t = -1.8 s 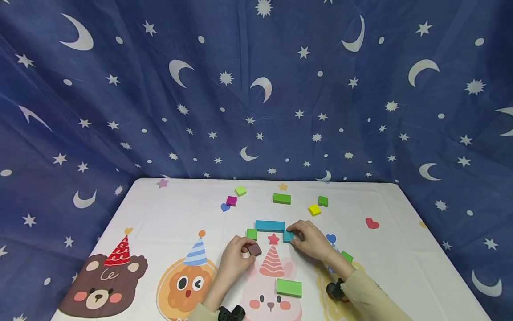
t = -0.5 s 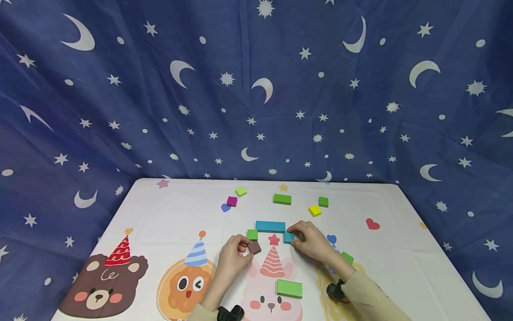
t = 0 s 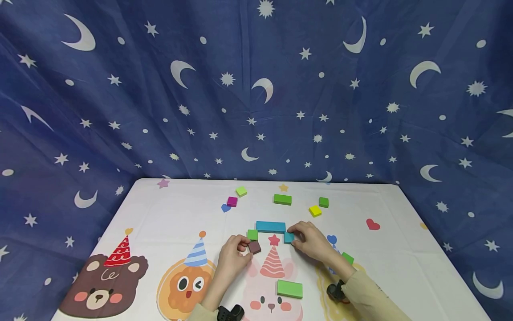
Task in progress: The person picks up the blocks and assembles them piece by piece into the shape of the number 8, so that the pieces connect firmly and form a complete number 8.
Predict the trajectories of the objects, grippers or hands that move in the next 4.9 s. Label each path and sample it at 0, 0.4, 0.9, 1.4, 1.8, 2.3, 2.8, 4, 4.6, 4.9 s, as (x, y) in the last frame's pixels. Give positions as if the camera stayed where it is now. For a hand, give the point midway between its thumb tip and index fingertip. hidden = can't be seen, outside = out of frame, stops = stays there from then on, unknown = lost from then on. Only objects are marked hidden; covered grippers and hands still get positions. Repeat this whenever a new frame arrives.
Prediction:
right hand: (289, 237) (288, 236) (290, 237) (294, 233) (299, 234) (313, 237) (325, 241) (344, 256) (346, 259) (346, 260)

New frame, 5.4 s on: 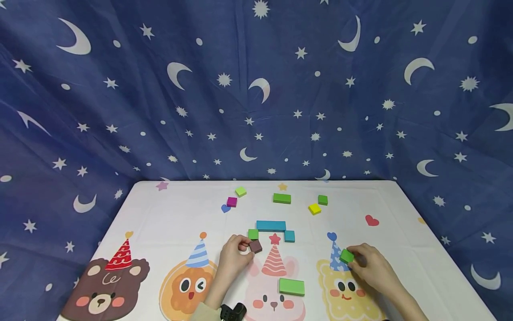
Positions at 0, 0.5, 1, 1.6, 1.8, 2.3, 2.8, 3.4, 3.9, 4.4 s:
small green block: (347, 255) (347, 255) (344, 253) (335, 250) (331, 248) (322, 247) (314, 247) (305, 247) (300, 247) (294, 249)
right hand: (347, 258) (346, 257) (344, 254) (336, 250) (331, 248) (321, 247) (313, 246) (304, 247) (299, 247) (294, 248)

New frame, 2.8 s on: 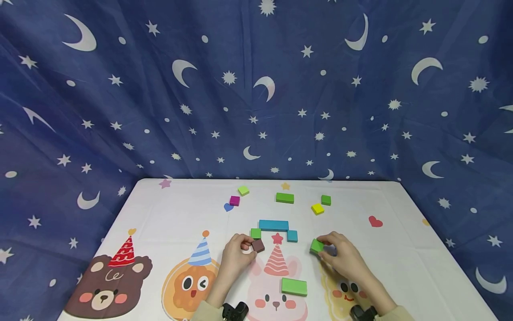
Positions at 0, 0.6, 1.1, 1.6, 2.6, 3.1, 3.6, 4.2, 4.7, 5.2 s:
small green block: (317, 247) (307, 247) (303, 248) (297, 249) (291, 248) stops
right hand: (316, 246) (307, 247) (302, 247) (297, 248) stops

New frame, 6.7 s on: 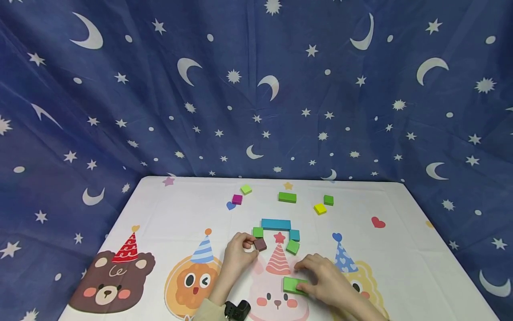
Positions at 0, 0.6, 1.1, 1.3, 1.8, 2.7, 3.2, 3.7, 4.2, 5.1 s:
long green block: (296, 285) (296, 285) (295, 286) (295, 285) (296, 285) (295, 285) (293, 284) (290, 276) (285, 268) (279, 258)
right hand: (293, 278) (292, 285) (291, 286) (291, 287) (291, 287) (290, 286) (288, 284) (285, 276) (282, 268) (276, 258)

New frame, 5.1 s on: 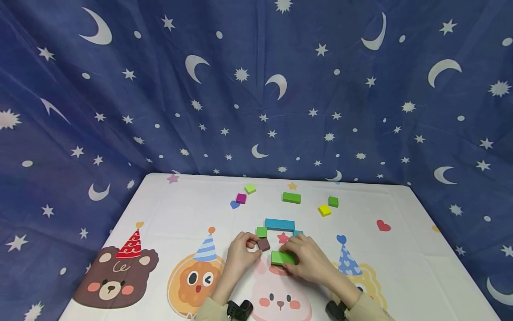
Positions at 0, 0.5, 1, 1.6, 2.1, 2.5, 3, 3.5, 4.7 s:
left hand: (258, 246) (258, 247) (258, 247) (258, 246) (258, 246) (257, 246) (257, 246) (256, 245) (254, 228)
right hand: (280, 259) (279, 256) (278, 255) (277, 256) (277, 256) (277, 255) (278, 255) (278, 255) (296, 238)

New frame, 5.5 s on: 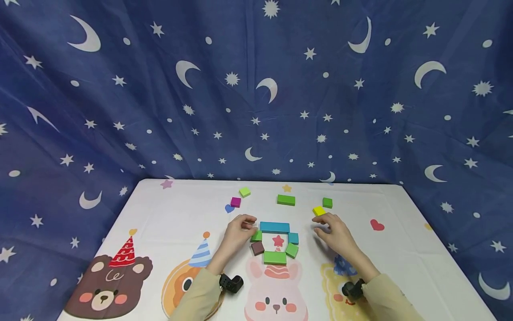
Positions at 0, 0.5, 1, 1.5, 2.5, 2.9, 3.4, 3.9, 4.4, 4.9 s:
right hand: (312, 225) (321, 216) (324, 211) (320, 211) stops

